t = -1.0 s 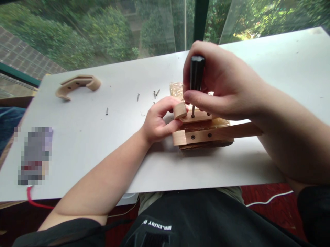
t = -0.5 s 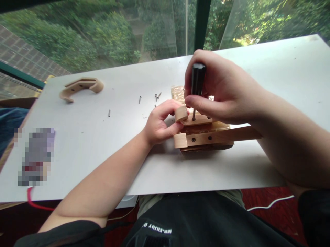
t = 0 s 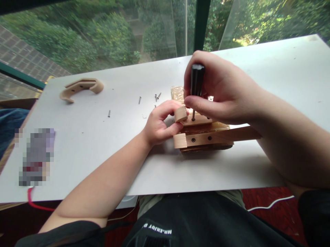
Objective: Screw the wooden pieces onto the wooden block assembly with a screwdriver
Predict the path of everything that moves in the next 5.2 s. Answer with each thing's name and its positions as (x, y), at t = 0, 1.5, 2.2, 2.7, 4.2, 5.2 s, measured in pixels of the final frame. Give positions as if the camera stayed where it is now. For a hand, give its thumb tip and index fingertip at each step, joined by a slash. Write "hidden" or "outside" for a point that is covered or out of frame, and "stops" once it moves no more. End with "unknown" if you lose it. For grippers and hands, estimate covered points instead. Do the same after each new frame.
black-handled screwdriver: (196, 87) (196, 87) (196, 86) (175, 90) (162, 86) (209, 104)
left hand: (184, 127)/(185, 120) (185, 126)/(185, 120) (184, 126)/(184, 120) (182, 126)/(182, 115) (184, 127)/(184, 121) (185, 116)/(184, 104)
right hand: (185, 109)/(190, 88) (181, 110)/(191, 87) (187, 104)/(194, 85) (180, 109)/(187, 108) (191, 101)/(195, 103) (195, 119)/(201, 121)

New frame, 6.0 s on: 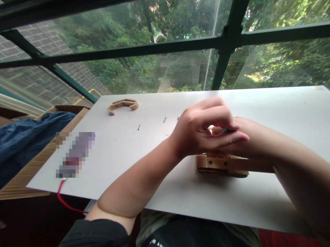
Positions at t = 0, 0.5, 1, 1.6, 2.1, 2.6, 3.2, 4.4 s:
black-handled screwdriver: (223, 131) hidden hidden (228, 125) (225, 121) (228, 127) (223, 126) (223, 127)
left hand: (257, 152)/(232, 132) (237, 144)/(228, 127) (237, 147)/(226, 130) (233, 139)/(225, 131) (229, 135)/(223, 124) (195, 145)/(199, 134) (204, 151)/(207, 142) (204, 150)/(206, 142)

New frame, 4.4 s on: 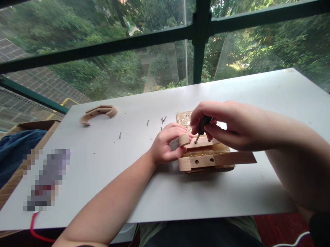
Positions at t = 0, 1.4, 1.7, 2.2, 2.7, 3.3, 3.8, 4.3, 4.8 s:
black-handled screwdriver: (203, 125) (206, 124) (206, 124) (206, 123) (207, 118) (207, 117) stops
right hand: (207, 129)/(194, 128) (200, 129)/(200, 125) (198, 128)/(200, 126) (194, 126)/(198, 123) (194, 117)/(201, 114) (194, 117)/(201, 114) (194, 116)/(201, 113) stops

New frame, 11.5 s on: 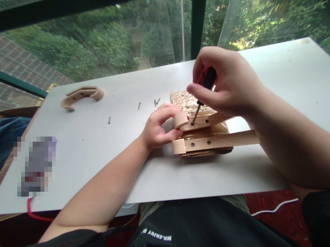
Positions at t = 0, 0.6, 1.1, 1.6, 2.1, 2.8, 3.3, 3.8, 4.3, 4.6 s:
black-handled screwdriver: (206, 88) (206, 88) (207, 87) (207, 86) (206, 90) (202, 101) (203, 101) (202, 104) (201, 108) (204, 105)
right hand: (192, 88)/(200, 85) (192, 87)/(200, 85) (191, 88)/(200, 85) (195, 83)/(201, 82) (192, 94)/(198, 89) (195, 109)/(187, 109) (191, 108)/(183, 106) (201, 114)/(191, 113) (209, 118)/(194, 121) (197, 115)/(204, 109)

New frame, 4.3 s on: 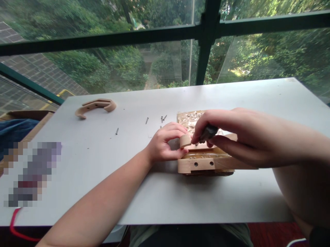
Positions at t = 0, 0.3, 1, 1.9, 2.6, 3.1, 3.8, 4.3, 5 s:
black-handled screwdriver: (208, 133) (210, 130) (207, 130) (210, 136) (211, 129) (207, 132) (208, 128) (210, 127) (193, 156)
long wooden piece with curved hook: (201, 146) (202, 145) (201, 145) (196, 146) (201, 145) (196, 146) (201, 145) (201, 145) (190, 144)
right hand: (214, 142)/(201, 144) (204, 138)/(209, 133) (211, 140)/(196, 136) (199, 144)/(195, 143) (201, 138)/(209, 131) (195, 141)/(189, 135) (201, 137)/(197, 134) (196, 135)/(203, 135) (196, 147)/(196, 142)

